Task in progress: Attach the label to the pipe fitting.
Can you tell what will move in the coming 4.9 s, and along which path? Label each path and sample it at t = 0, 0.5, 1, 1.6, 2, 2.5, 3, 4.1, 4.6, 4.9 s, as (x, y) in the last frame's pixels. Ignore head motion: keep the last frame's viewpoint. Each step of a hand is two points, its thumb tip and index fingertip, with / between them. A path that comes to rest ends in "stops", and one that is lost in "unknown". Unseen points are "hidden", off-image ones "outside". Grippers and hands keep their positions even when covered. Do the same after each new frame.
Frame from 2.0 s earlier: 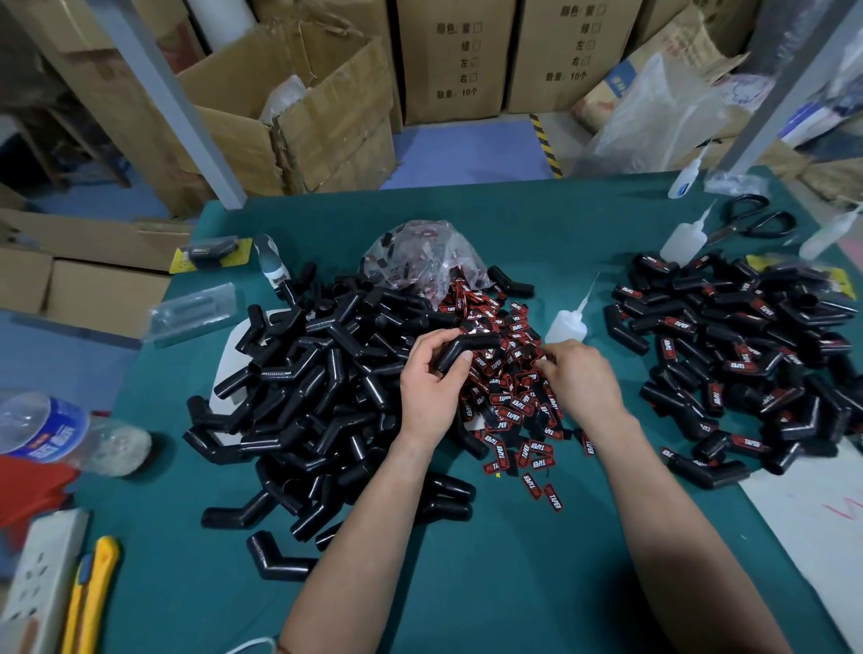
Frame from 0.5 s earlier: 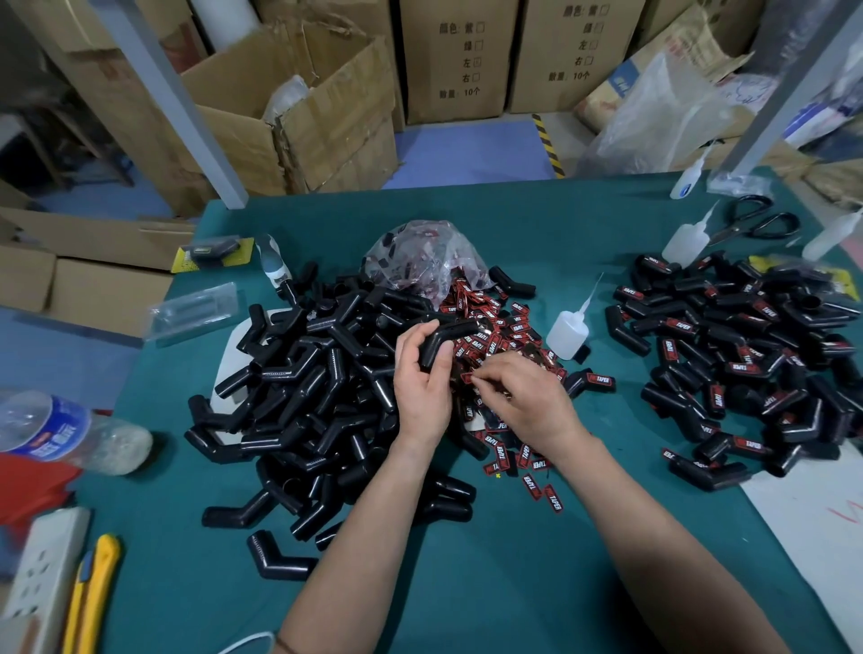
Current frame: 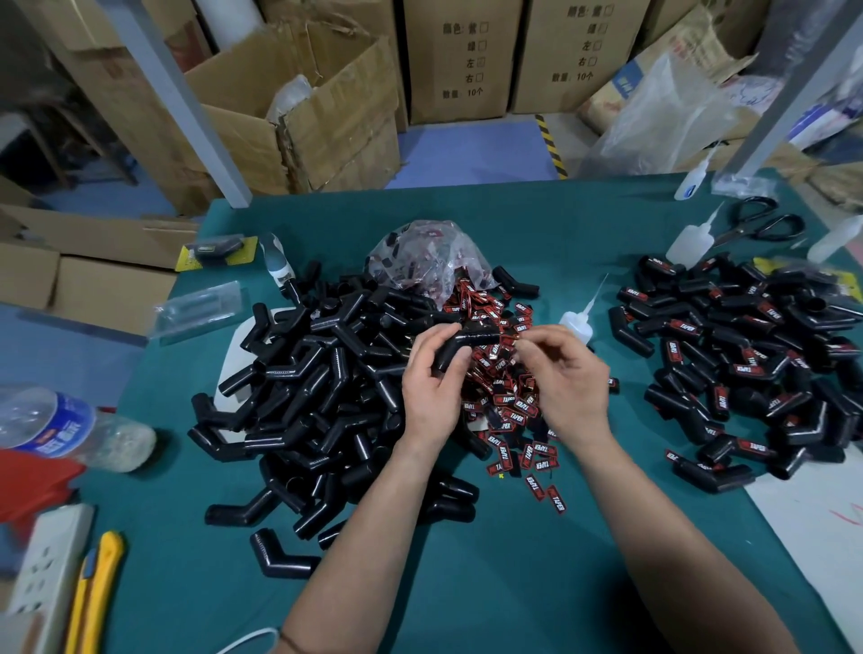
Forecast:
black elbow pipe fitting: (461, 340) (476, 353) (476, 353) (476, 353) (473, 354) stops
small red and black label: (512, 341) (495, 352) stops
left hand: (463, 344)/(457, 319) (486, 363)/(476, 336) (486, 362)/(476, 335) (485, 359)/(476, 336) (480, 359)/(474, 339) (478, 363)/(472, 342) (478, 358)/(473, 339) (483, 357)/(474, 327) (483, 356)/(474, 328) (479, 359)/(473, 334)
right hand: (518, 342)/(518, 340) (505, 353)/(505, 353) (503, 354)/(504, 352) (503, 351)/(502, 348) (514, 337)/(510, 322) (490, 359)/(498, 333) stops

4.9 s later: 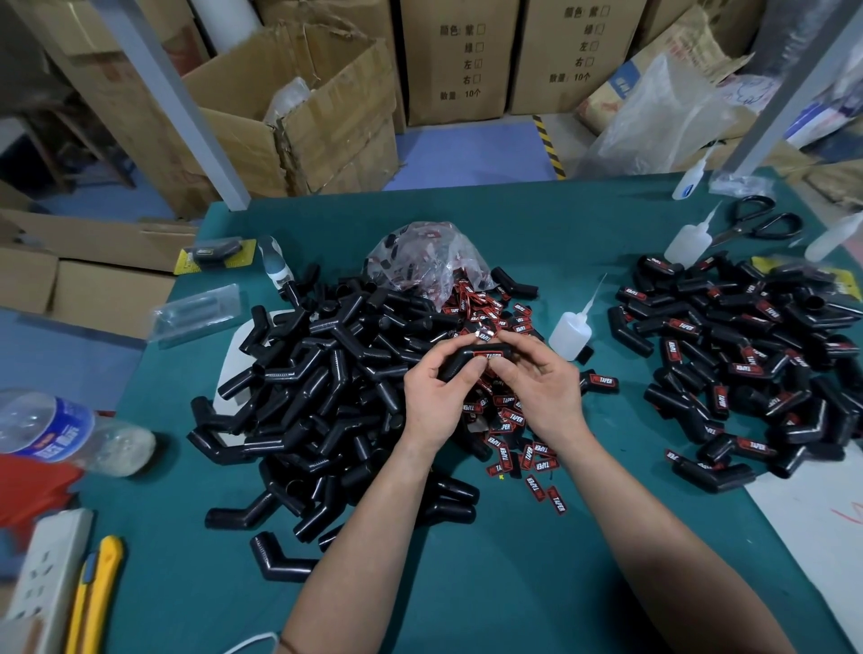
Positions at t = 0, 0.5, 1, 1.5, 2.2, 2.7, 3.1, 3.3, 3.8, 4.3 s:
black elbow pipe fitting: (468, 352) (469, 353) (470, 353) (468, 352) (467, 352) (466, 355) (460, 359) (458, 359) (468, 369) (466, 370)
left hand: (478, 360)/(472, 335) (480, 360)/(474, 335) (477, 362)/(471, 339) (480, 361)/(473, 338) (475, 356)/(471, 333) (477, 357)/(472, 336) (473, 356)/(471, 340) (473, 359)/(471, 347) (480, 363)/(484, 352) (480, 361)/(484, 345)

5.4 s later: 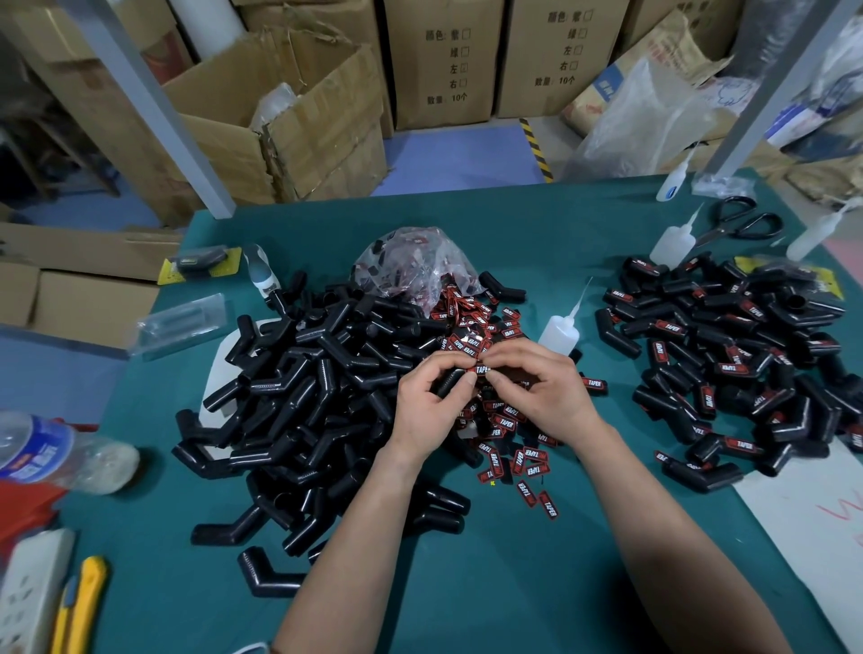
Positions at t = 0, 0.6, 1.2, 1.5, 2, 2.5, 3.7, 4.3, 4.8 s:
black elbow pipe fitting: (456, 375) (456, 374) (458, 369) (453, 376) (455, 378) (457, 380) (461, 361) (453, 356) (460, 349)
left hand: (468, 369)/(474, 356) (470, 368)/(474, 354) (465, 368)/(461, 341) (464, 369)/(473, 359) (467, 373)/(470, 361) (467, 374)/(471, 363) (474, 376)/(464, 351) (470, 367)/(438, 326) (468, 367)/(446, 330)

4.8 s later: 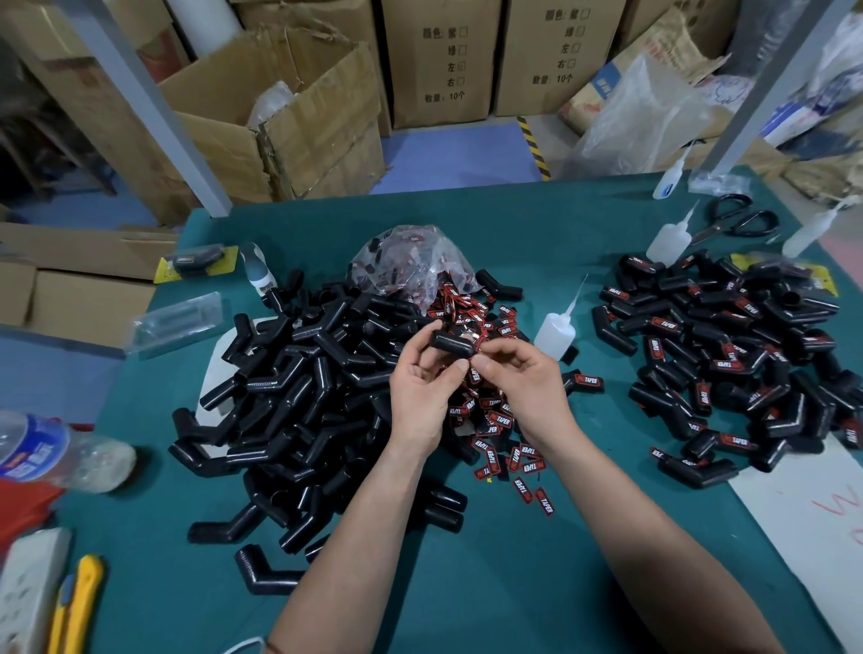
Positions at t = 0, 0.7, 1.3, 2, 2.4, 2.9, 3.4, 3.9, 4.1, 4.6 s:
black elbow pipe fitting: (456, 347) (464, 341) (464, 341) (461, 345) (461, 349) (459, 351) (460, 356) (464, 354) (476, 347) (454, 370)
small red and black label: hidden (475, 377) (475, 377) (474, 382) (480, 380) (474, 362) (480, 365) (481, 357) stops
left hand: (464, 365)/(442, 327) (467, 359)/(473, 338) (467, 359)/(478, 339) (471, 361)/(474, 344) (473, 365)/(478, 345) (464, 367)/(452, 338) (467, 366)/(451, 342) (466, 362)/(459, 346) (464, 362)/(468, 351) (467, 364)/(468, 350)
right hand: (473, 362)/(477, 349) (476, 359)/(469, 349) (480, 355)/(470, 353) (478, 354)/(472, 351) (486, 351)/(475, 350) (476, 370)/(484, 340) (473, 373)/(481, 345) (483, 359)/(492, 334) (488, 353)/(495, 333) (490, 368)/(482, 340)

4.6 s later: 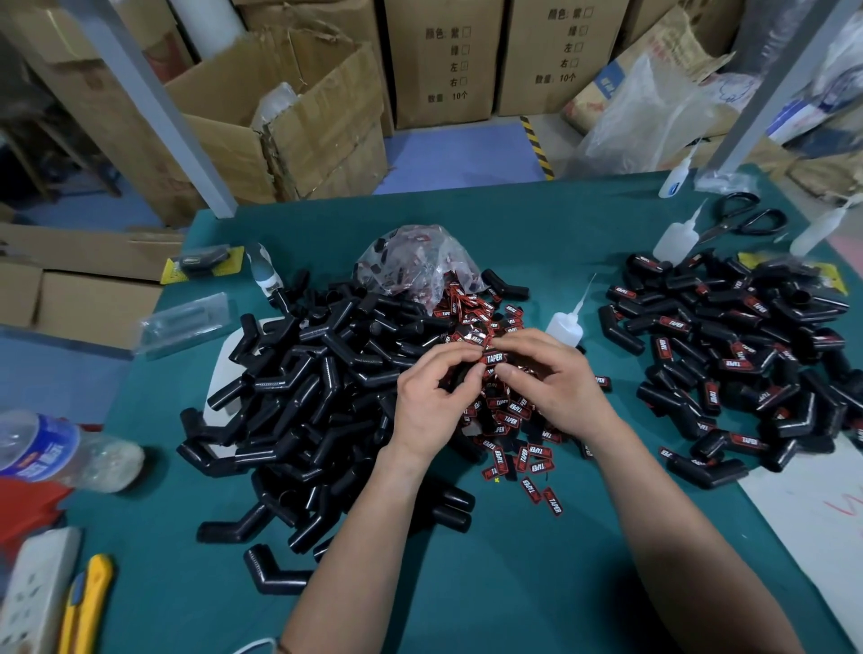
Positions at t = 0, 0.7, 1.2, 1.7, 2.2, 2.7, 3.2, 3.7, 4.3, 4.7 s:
right hand: (498, 367)/(490, 340) (497, 370)/(491, 355) (496, 370)/(491, 357) (494, 369)/(490, 354) (501, 365)/(497, 351) (504, 368)/(501, 357) (498, 372)/(494, 358) stops

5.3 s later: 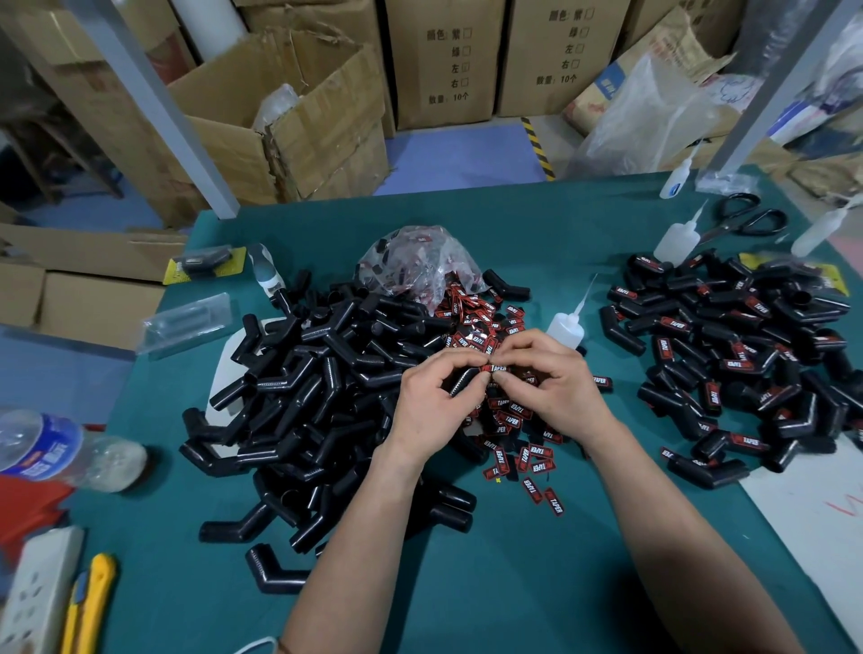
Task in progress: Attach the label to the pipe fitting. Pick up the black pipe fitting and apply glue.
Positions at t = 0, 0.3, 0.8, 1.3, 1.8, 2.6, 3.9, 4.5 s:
black elbow pipe fitting: (465, 378) (465, 378) (474, 381) (513, 464) stops
small red and black label: (496, 368) (496, 369) (496, 371) (521, 445) stops
black elbow pipe fitting: (469, 446) (469, 446) (469, 446) (462, 448) (473, 367) (461, 350) stops
white needle-tip glue bottle: (565, 333) (565, 333) (565, 333) (565, 333) (565, 333) (534, 343) (571, 319) (572, 318)
left hand: (481, 374)/(484, 357) (478, 376)/(483, 360) (433, 372)/(452, 357) (469, 410)/(458, 371) (473, 353)/(461, 342) (469, 358)/(470, 330) (455, 360)/(449, 336) (455, 362)/(452, 339)
right hand: (496, 373)/(490, 357) (495, 374)/(489, 359) (500, 384)/(496, 359) (531, 453)/(516, 434) (576, 317)/(600, 308) (533, 342)/(528, 323) (571, 318)/(579, 316) (571, 319)/(579, 316)

